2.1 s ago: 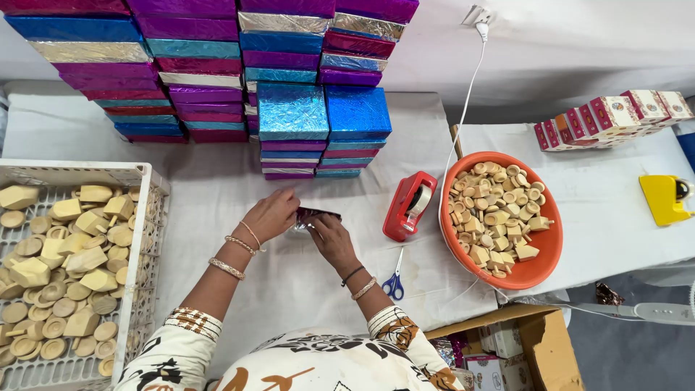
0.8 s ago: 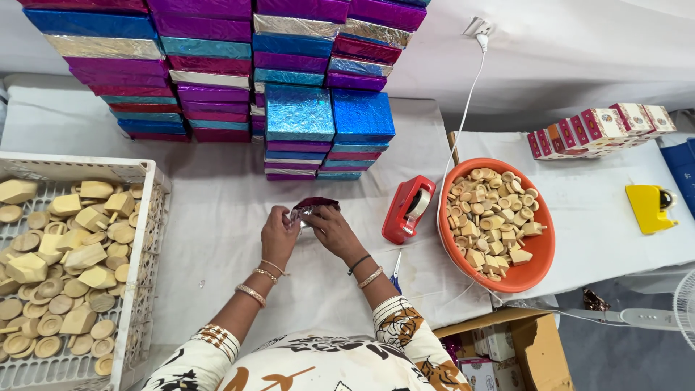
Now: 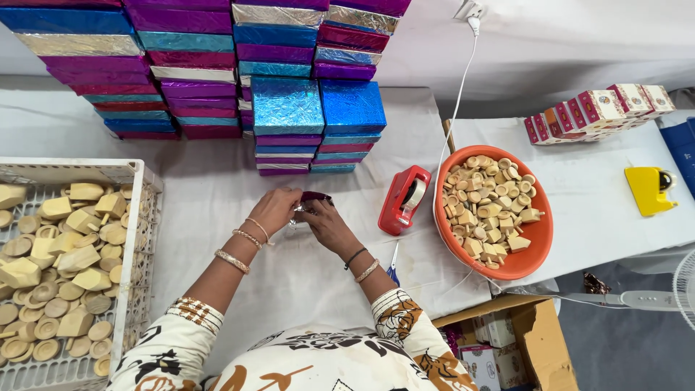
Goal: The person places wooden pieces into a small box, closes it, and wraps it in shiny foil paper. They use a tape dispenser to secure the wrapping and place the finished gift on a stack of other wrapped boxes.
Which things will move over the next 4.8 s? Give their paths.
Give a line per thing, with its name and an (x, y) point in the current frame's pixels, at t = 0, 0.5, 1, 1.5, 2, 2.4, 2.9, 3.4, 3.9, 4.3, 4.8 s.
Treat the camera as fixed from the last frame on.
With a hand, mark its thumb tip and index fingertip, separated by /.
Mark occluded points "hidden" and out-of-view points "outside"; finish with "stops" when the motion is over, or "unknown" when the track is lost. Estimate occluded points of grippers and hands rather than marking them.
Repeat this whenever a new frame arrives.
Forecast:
left hand: (291, 207)/(293, 203) (291, 225)/(281, 221) (290, 223)/(287, 217) (291, 226)/(292, 218) (285, 229)/(289, 218) (286, 241)/(287, 226) (298, 242)/(303, 223) (304, 241)/(312, 218) (311, 242)/(314, 219) (311, 242)/(314, 221) (313, 243)/(320, 215)
right hand: (311, 222)/(295, 214) (311, 224)/(290, 208) (309, 224)/(297, 213) (309, 223)/(299, 208) (300, 212)/(306, 207) (301, 212)/(305, 206) (302, 213)/(307, 205) (343, 202)/(346, 196) (329, 203)/(331, 201) (324, 214)/(322, 201) (341, 207)/(348, 199)

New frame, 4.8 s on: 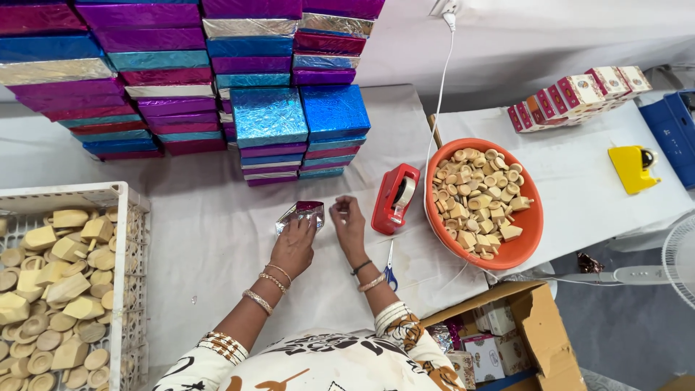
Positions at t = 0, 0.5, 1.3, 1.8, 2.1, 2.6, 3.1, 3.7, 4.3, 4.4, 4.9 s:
left hand: (307, 247)/(311, 218) (306, 247)/(311, 223) (305, 247)/(312, 217) (305, 248)/(309, 226) (301, 250)/(302, 227) (299, 251)/(300, 227) (289, 230)/(289, 216) (280, 215)/(282, 201) (284, 215)/(288, 212) (283, 214)/(288, 213) (291, 216)/(289, 208)
right hand: (332, 209)/(338, 200) (321, 221)/(327, 208) (319, 220)/(332, 206) (313, 220)/(316, 208) (310, 221)/(313, 207) (308, 218)/(308, 204) (305, 216)/(302, 198) (304, 207)/(299, 198) (305, 209)/(300, 206) (306, 210)/(301, 207) (301, 215)/(299, 209)

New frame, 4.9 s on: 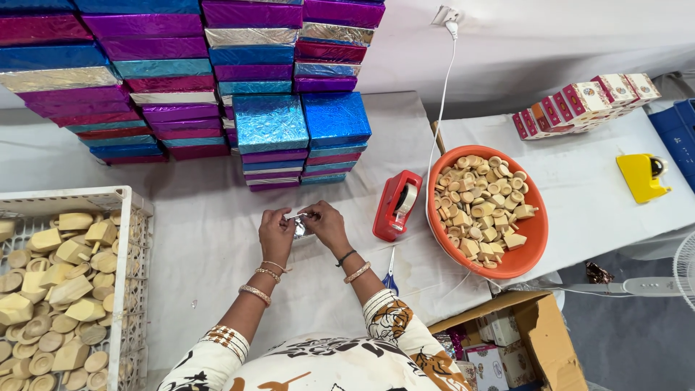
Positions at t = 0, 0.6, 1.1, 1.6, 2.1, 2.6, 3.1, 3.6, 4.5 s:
left hand: (293, 220)/(291, 212) (301, 229)/(296, 215) (297, 227)/(294, 225) (295, 235)/(294, 223) (293, 234)/(296, 221) (297, 257)/(305, 233) (299, 258)/(304, 232) (295, 258)/(301, 241) (291, 244)/(300, 226)
right hand: (303, 219)/(301, 212) (304, 220)/(304, 216) (304, 226)/(303, 222) (307, 227)/(307, 222) (306, 228)/(306, 223) (308, 227)/(307, 222) (310, 229)/(308, 225) (314, 233)/(305, 227) (316, 231)/(321, 218)

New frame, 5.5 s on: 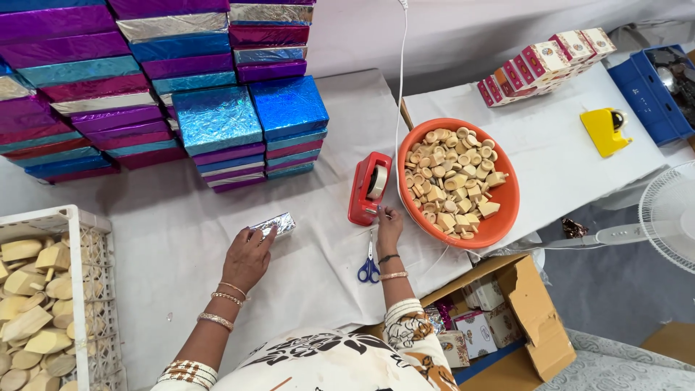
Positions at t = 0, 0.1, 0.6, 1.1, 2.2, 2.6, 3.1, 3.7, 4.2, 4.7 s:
left hand: (265, 250)/(274, 226) (265, 250)/(274, 226) (266, 250)/(275, 226) (266, 249)/(275, 227) (264, 249)/(270, 227) (268, 252)/(274, 228) (268, 252)/(276, 227) (269, 254)/(275, 228) (267, 252)/(274, 227) (261, 248)/(261, 235)
right hand: (380, 206)/(380, 210) (379, 209)/(378, 209) (376, 217)/(382, 217) (375, 217)/(374, 217) (369, 216)/(369, 217) (332, 236)/(334, 233) (286, 220)/(289, 218) (288, 225)/(295, 207) (288, 229)/(283, 217) (289, 231)/(283, 218)

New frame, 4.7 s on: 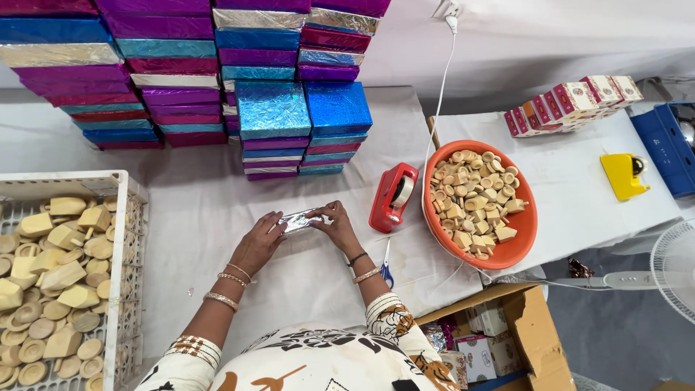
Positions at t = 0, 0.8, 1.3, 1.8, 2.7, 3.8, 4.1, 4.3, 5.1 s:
silver foil-wrapped gift box: (302, 220) (302, 222) (303, 223) (300, 224) (295, 224) (299, 224) (304, 237) (307, 244) (301, 244)
left hand: (283, 237)/(286, 225) (284, 239)/(286, 227) (285, 240)/(286, 227) (284, 241)/(286, 229) (282, 241)/(283, 228) (284, 242)/(286, 228) (304, 282)/(310, 263) (289, 252)/(279, 232) (279, 233)/(281, 223)
right hand: (311, 225)/(307, 212) (400, 212)/(402, 216) (397, 222)/(402, 223) (394, 225)/(395, 228) (293, 225)/(296, 225) (320, 221)/(327, 215) (318, 245)/(322, 241) (321, 250)/(323, 237) (344, 226)/(308, 225)

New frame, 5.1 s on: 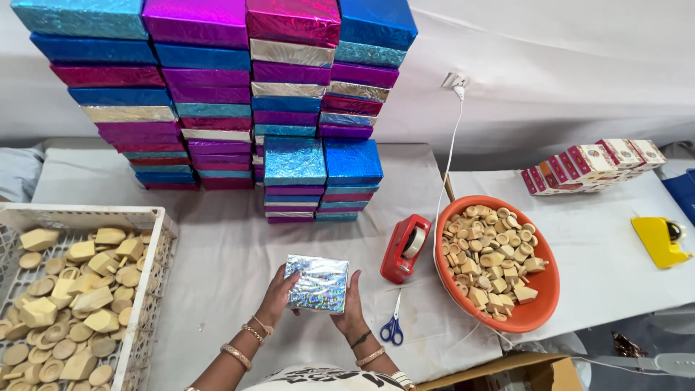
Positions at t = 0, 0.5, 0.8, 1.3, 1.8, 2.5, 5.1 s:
silver foil-wrapped gift box: (316, 283) (306, 167) (294, 154) (294, 154) (303, 155) stops
left hand: (297, 272)/(301, 263) (285, 155)/(277, 152) (274, 137)/(259, 140) (277, 139)/(251, 128) (300, 166)/(261, 131) (303, 242)/(291, 222) (291, 355)/(294, 333)
right hand: (359, 270)/(325, 267) (373, 290)/(348, 285) (378, 297)/(355, 293) (369, 299)/(348, 297) (385, 315)/(368, 312) (414, 346)/(403, 342) outside/(472, 384)

